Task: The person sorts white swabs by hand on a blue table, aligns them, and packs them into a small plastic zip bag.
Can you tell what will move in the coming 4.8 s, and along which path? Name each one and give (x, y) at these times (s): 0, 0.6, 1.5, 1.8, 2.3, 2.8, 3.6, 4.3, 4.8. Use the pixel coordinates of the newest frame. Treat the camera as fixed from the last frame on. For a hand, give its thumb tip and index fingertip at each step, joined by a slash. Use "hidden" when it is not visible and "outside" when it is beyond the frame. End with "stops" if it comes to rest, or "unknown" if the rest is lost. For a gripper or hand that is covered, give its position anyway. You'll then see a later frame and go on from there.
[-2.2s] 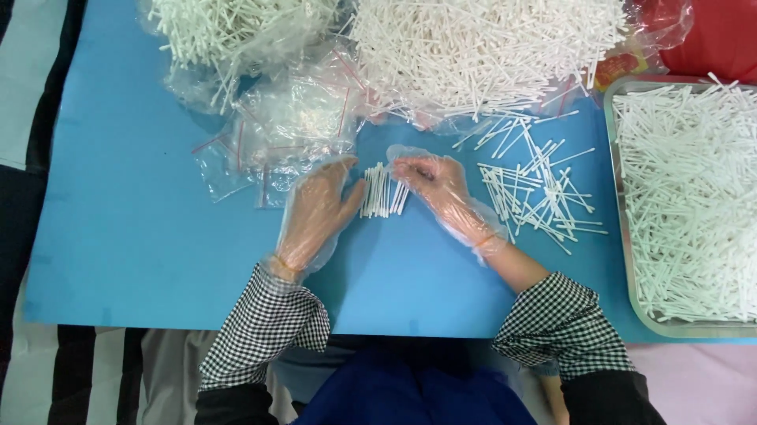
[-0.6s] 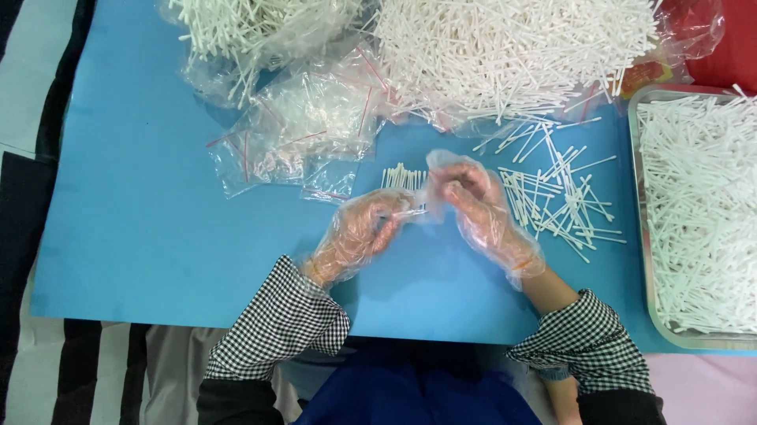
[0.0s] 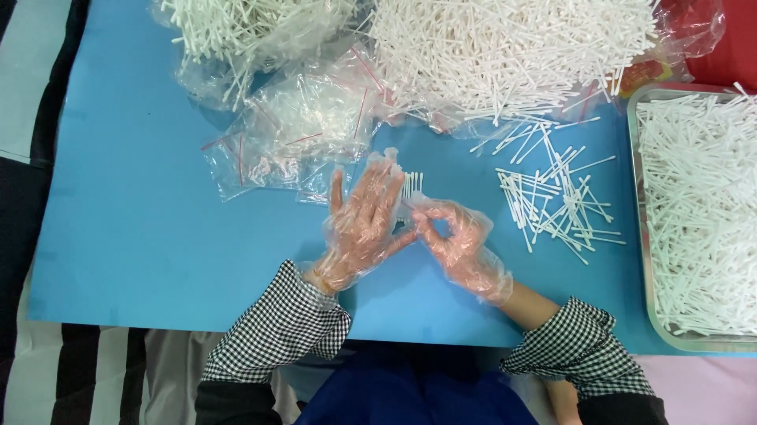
bunch of white cotton swabs: (408, 189) (408, 189) (398, 200) (408, 210) (429, 227) (430, 238) hidden hidden (420, 214)
small clear zip bag: (405, 208) (409, 205) (328, 191) (331, 202) stops
left hand: (424, 219)/(404, 171) (426, 224)/(406, 172) (362, 213)/(345, 152) (406, 218)/(374, 156) (417, 228)/(415, 221) (421, 245)/(415, 229) (439, 200)/(436, 178) (406, 230)/(408, 186) (405, 230)/(410, 166)
right hand: (411, 214)/(423, 211) (426, 214)/(424, 199) (429, 200)/(368, 184) (434, 210)/(396, 185) (435, 223)/(440, 226) (428, 235)/(435, 232) (396, 240)/(385, 223) (404, 237)/(389, 219) (426, 218)/(431, 219)

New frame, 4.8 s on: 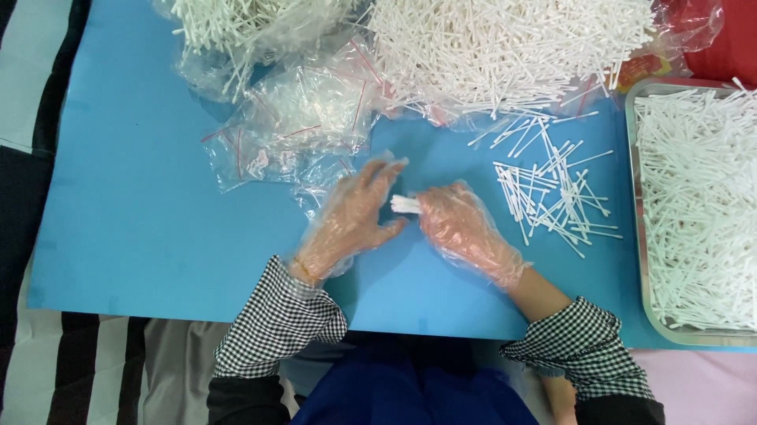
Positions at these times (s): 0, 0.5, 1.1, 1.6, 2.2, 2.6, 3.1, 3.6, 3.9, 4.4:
bunch of white cotton swabs: (414, 205) (433, 186) (421, 201) (426, 215) (422, 213) (416, 211) (407, 208) (415, 196) (412, 210) (410, 212)
small clear zip bag: (322, 189) (328, 186) (383, 196) (407, 208) (405, 213) (404, 211) (404, 208) (414, 201) (415, 212) (410, 209)
left hand: (400, 222)/(404, 158) (374, 214)/(339, 162) (414, 217)/(410, 171) (419, 223)/(432, 183) (421, 230)/(422, 175) (423, 241)/(434, 196) (428, 230)/(398, 163) (425, 199)/(426, 198) (428, 211)/(414, 211) (434, 204)/(433, 208)
right hand: (421, 211)/(427, 213) (439, 197)/(441, 198) (430, 215)/(438, 217) (425, 223)/(438, 220) (425, 230)/(441, 163) (407, 238)/(405, 194) (415, 218)/(406, 202) (425, 203)/(426, 180) (431, 200)/(428, 191) (425, 210)/(419, 192)

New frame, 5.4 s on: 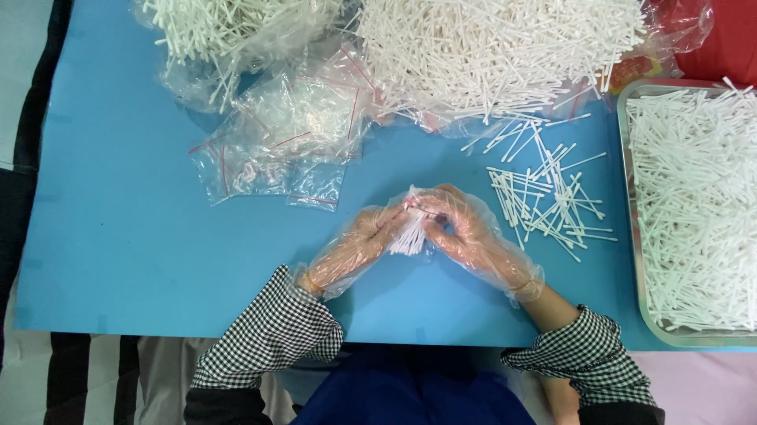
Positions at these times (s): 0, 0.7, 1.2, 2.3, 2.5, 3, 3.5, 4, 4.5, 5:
small clear zip bag: (412, 229) (415, 217) (416, 218) (416, 214) (416, 219) (416, 218) (419, 224) (417, 228) (411, 229) (417, 224)
left hand: (421, 208)/(438, 210) (435, 223)/(410, 240) (436, 218)/(419, 239) (423, 207)/(422, 208) (421, 209)/(421, 213) (434, 221)/(422, 227) (434, 231)/(423, 226) (427, 208)/(422, 206) (421, 221)/(414, 219) (438, 225)/(426, 230)
right hand: (424, 220)/(409, 202) (425, 212)/(424, 197) (427, 218)/(428, 203) (427, 211)/(432, 202) (417, 219)/(423, 196) (421, 221)/(427, 207) (426, 223)/(425, 209) (415, 221)/(416, 203) stops

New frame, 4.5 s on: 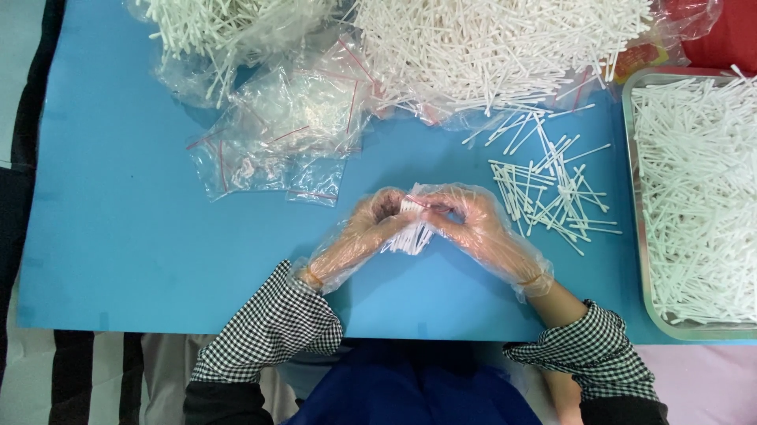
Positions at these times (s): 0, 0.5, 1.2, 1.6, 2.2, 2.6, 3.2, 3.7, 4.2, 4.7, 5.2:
bunch of white cotton swabs: (409, 229) (414, 223) (419, 230) (418, 231) (420, 224) (417, 221) (412, 220) (410, 225) (410, 219) (406, 210) (404, 210)
small clear zip bag: (409, 226) (415, 220) (420, 226) (419, 228) (421, 221) (418, 217) (412, 216) (410, 220) (410, 213) (406, 205) (404, 205)
left hand: (420, 217)/(413, 215) (436, 221)/(424, 226) (433, 223)/(418, 238) (427, 221)/(426, 230) (424, 216)/(424, 235) (425, 220)/(422, 229) (435, 208)/(420, 227) (436, 218)/(428, 226) (417, 206)/(420, 217) (419, 197)/(419, 204) (414, 197)/(417, 203)
right hand: (417, 214)/(414, 198) (416, 215)/(413, 199) (414, 217)/(418, 204) (416, 216)/(423, 200) (420, 215)/(418, 202) (430, 209)/(424, 196) (431, 214)/(429, 201) (427, 214)/(424, 198) (426, 223)/(439, 158) (421, 222)/(432, 167) (413, 225)/(411, 174)

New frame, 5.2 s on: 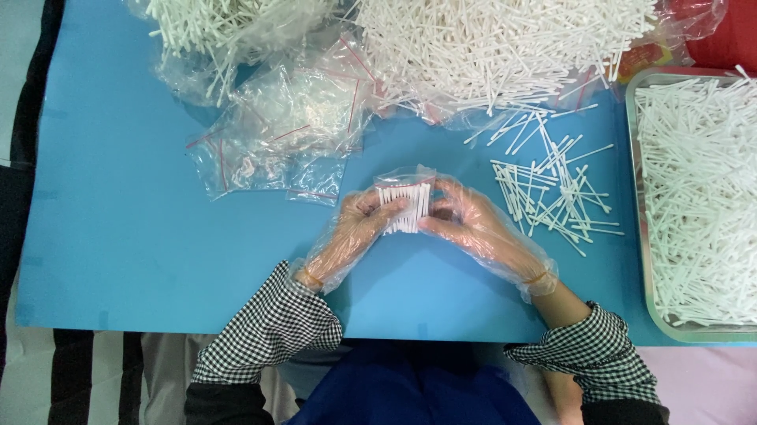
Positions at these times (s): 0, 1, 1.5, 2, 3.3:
bunch of white cotton swabs: (405, 209) (413, 225) (420, 241) (416, 230) (392, 239)
small clear zip bag: (405, 204) (414, 219) (420, 235) (416, 224) (393, 233)
left hand: (415, 197)/(418, 202) (420, 193)/(426, 199) (424, 202)/(430, 205) (413, 195)/(412, 218) (412, 254)/(394, 253)
right hand: (414, 224)/(412, 173) (429, 199)/(428, 196) (418, 209)/(419, 209) (430, 196)/(433, 204) (382, 237)/(382, 215)

